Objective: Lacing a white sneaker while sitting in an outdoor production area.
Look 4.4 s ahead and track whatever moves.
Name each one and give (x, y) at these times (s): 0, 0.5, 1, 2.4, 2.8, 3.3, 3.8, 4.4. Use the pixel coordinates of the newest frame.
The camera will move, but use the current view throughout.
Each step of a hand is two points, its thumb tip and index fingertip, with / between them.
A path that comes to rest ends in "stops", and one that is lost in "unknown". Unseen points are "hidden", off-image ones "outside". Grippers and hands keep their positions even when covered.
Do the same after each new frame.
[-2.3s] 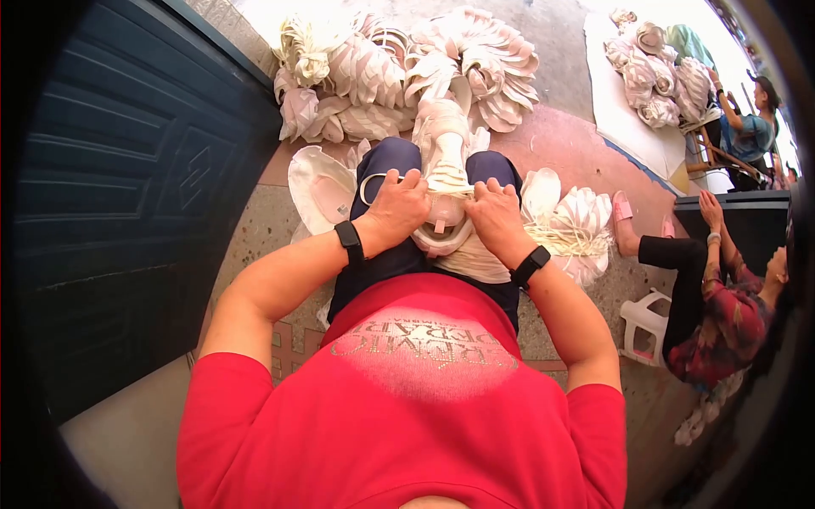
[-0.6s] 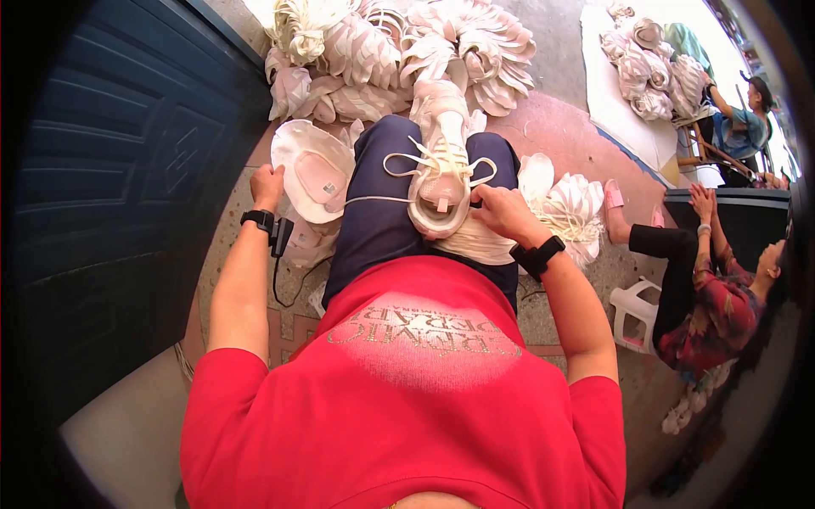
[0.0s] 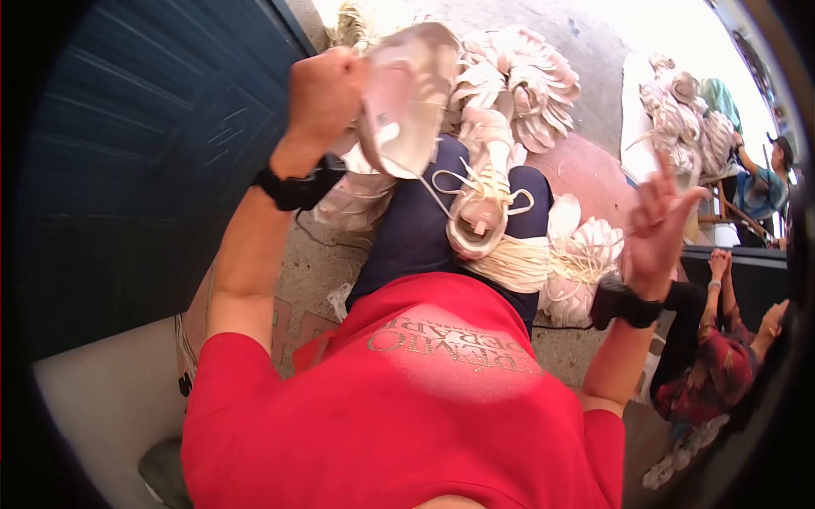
stack of laced white sneaker uppers: (481, 197) (481, 197) (481, 197) (533, 190) (510, 172) (524, 165) (497, 165) (490, 149)
white and pink sneaker upper: (407, 102) (473, 142) (485, 162) (520, 205) (510, 195) (514, 177) (480, 178) (466, 149)
flat cream shoelace: hidden hidden hidden (519, 252) (497, 226) (553, 210) (543, 214) (540, 208)
left hand: (373, 58)/(360, 71) (416, 120)/(419, 126) (359, 172)/(341, 190) (462, 211)/(465, 200) (457, 231)/(461, 218) (460, 218)/(468, 199) (451, 223)/(458, 189) (441, 193)/(448, 164)
right hand: (690, 190)/(652, 161) (455, 162)/(463, 186) (484, 187)/(483, 214) (499, 250)/(487, 248) (493, 225)/(473, 223) (559, 216)/(552, 213) (504, 215)/(485, 212) (503, 200)/(488, 201)

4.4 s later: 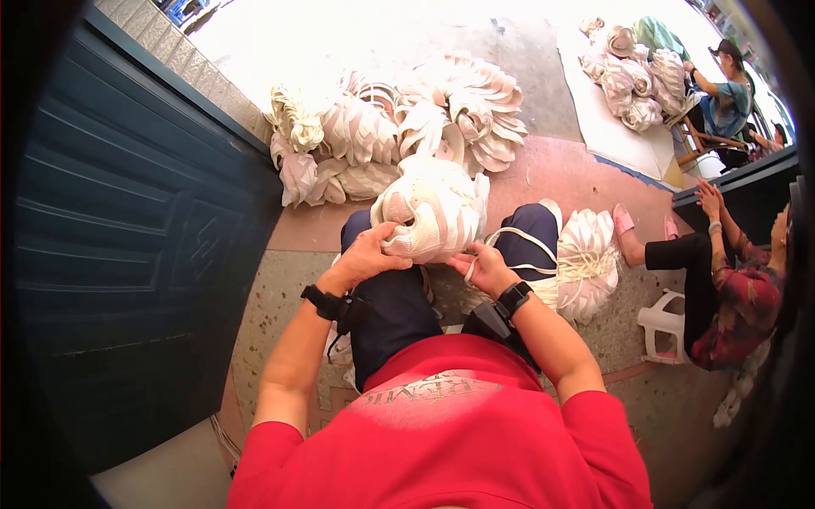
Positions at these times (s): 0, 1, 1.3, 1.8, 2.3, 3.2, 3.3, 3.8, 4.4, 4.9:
stack of laced white sneaker uppers: (441, 204) (395, 163) (341, 162) (401, 184) (456, 208) (456, 201) (456, 201) hidden hidden hidden
white and pink sneaker upper: (414, 219) (346, 172) (298, 184) (373, 217) (454, 244) (455, 239) (458, 239) (463, 239) (458, 245) (456, 248)
flat cream shoelace: (512, 233) hidden hidden hidden (561, 241) (489, 280) (489, 280) (500, 245) (614, 216) (477, 224)
left hand: (408, 263)/(407, 230) (331, 195)/(334, 177) (304, 224)/(295, 203) (381, 271)/(364, 237) (459, 298)/(457, 274) (464, 281)/(465, 292) (471, 284)/(471, 289) (474, 263)/(473, 261) (455, 222)/(450, 219) (463, 219)/(455, 214)
right hand: (474, 239)/(461, 244) (449, 146)/(436, 157) (386, 128)/(373, 142) (466, 185)/(448, 191) (650, 192)/(629, 185) (445, 305)/(451, 301) (445, 309)/(447, 302) (524, 207)/(511, 213) (707, 182)/(703, 170) (487, 227)/(483, 229)

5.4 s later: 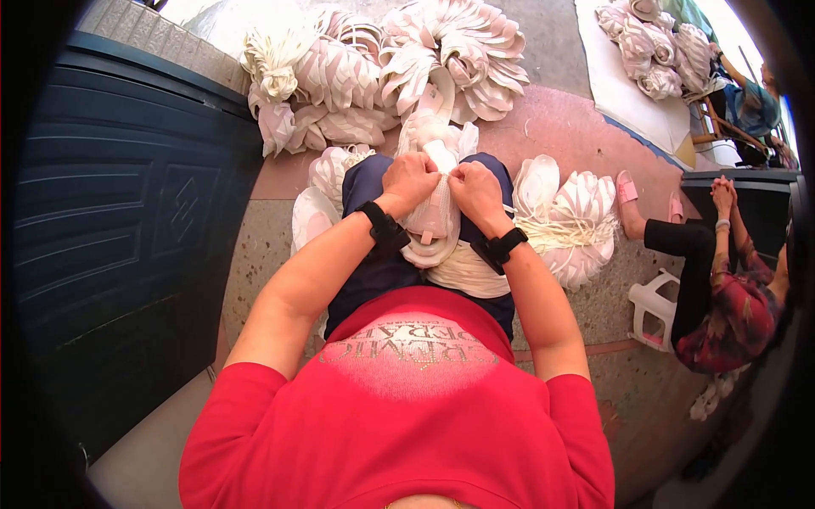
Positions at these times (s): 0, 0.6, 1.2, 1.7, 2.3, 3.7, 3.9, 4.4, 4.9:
left hand: (437, 174)/(431, 173) (431, 181)/(425, 164) (404, 158)/(407, 152) (100, 216)/(101, 209) (418, 177)/(416, 179) (447, 175)/(447, 178) (438, 166)/(442, 160) (441, 183)/(436, 181) (437, 197)/(431, 193)
right hand: (454, 176)/(456, 178) (449, 172)/(446, 168) (454, 179)/(457, 164) (715, 236)/(713, 225) (473, 194)/(474, 195) (454, 177)/(459, 179) (454, 177)/(462, 179) (457, 191)/(459, 188) (449, 196)/(453, 193)

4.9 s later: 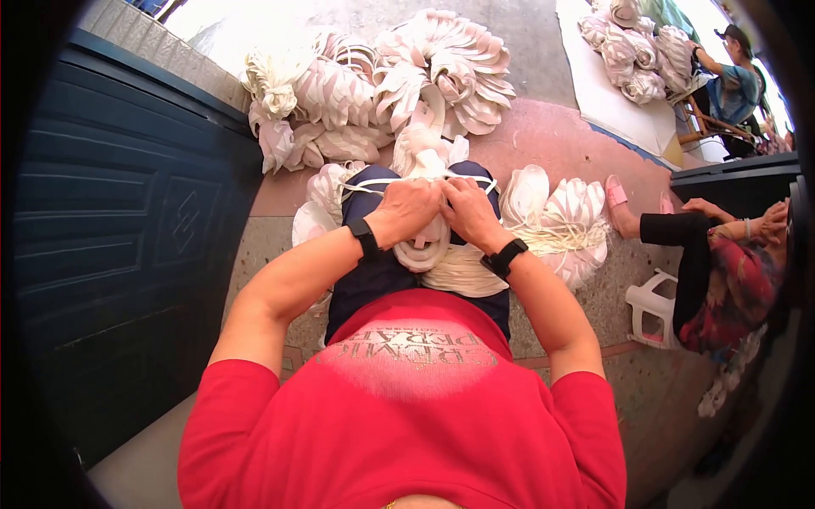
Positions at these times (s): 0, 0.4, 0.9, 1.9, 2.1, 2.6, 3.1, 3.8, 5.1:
flat cream shoelace: (439, 179) (489, 198) (454, 182) (437, 192) (438, 191) (427, 184) (416, 184) (414, 183) (428, 186)
left hand: (430, 202)/(425, 198) (399, 173)/(408, 168) (441, 167)/(438, 169) (411, 181)/(407, 182) (411, 173)/(408, 174) (419, 182)/(412, 180) (408, 192)/(402, 180) (405, 194)/(412, 185) (426, 196)/(430, 199)
right hand: (442, 201)/(445, 198) (771, 298)/(765, 318) (564, 190)/(565, 170) (471, 210)/(471, 206) (441, 222)/(441, 219) (431, 189)/(432, 195) (416, 191)/(425, 195) (420, 191)/(424, 193) (434, 188)/(422, 186)

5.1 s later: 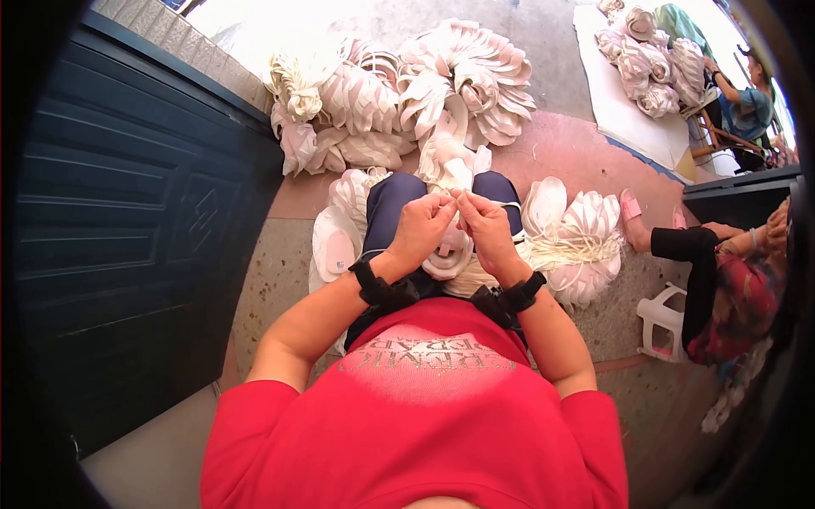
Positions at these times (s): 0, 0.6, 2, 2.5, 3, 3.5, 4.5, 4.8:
flat cream shoelace: (456, 196) (477, 198) (487, 188) (477, 191) (465, 200) (445, 197) (446, 194) (452, 196)
left hand: (454, 205)/(456, 208) (448, 190)/(444, 184) (435, 203)/(437, 168) (448, 206)/(452, 179) (214, 92)/(209, 103) (366, 157)/(367, 169) (425, 194)/(423, 195) (432, 194)/(433, 191)
right hand: (461, 197)/(449, 196) (523, 170)/(505, 172) unknown

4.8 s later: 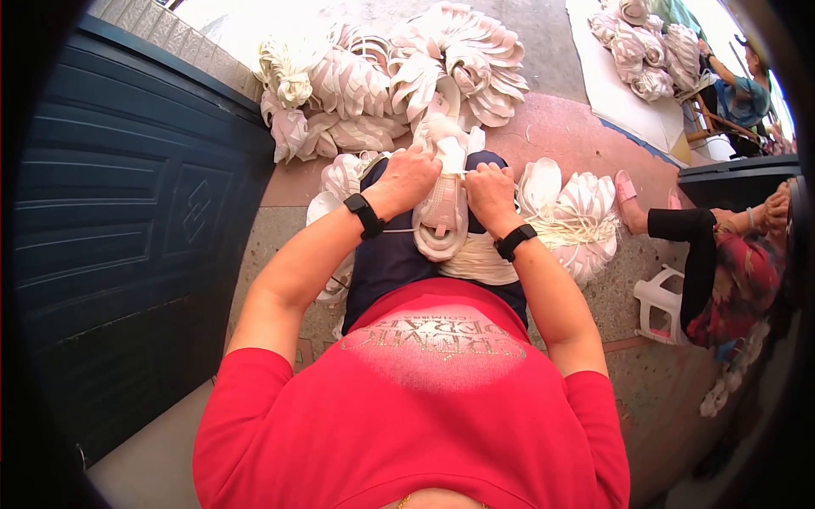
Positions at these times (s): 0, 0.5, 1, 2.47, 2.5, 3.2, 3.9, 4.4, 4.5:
flat cream shoelace: (447, 176) (446, 176) (459, 175) (439, 180) (438, 180) (454, 185) (472, 177) (458, 171) (449, 177)
left hand: (427, 174)/(427, 171) (435, 191)/(424, 181) (452, 171)/(450, 165) (435, 192)/(427, 179) (434, 190)/(427, 178) (444, 176)/(444, 168) (439, 163)/(438, 160) (447, 134)/(446, 153) (309, 86)/(311, 103)
right hand: (472, 185)/(471, 186) (464, 189)/(473, 195) (466, 185)/(466, 183) (445, 188)/(447, 193) (444, 188)/(448, 191) (459, 221)/(463, 225) unknown

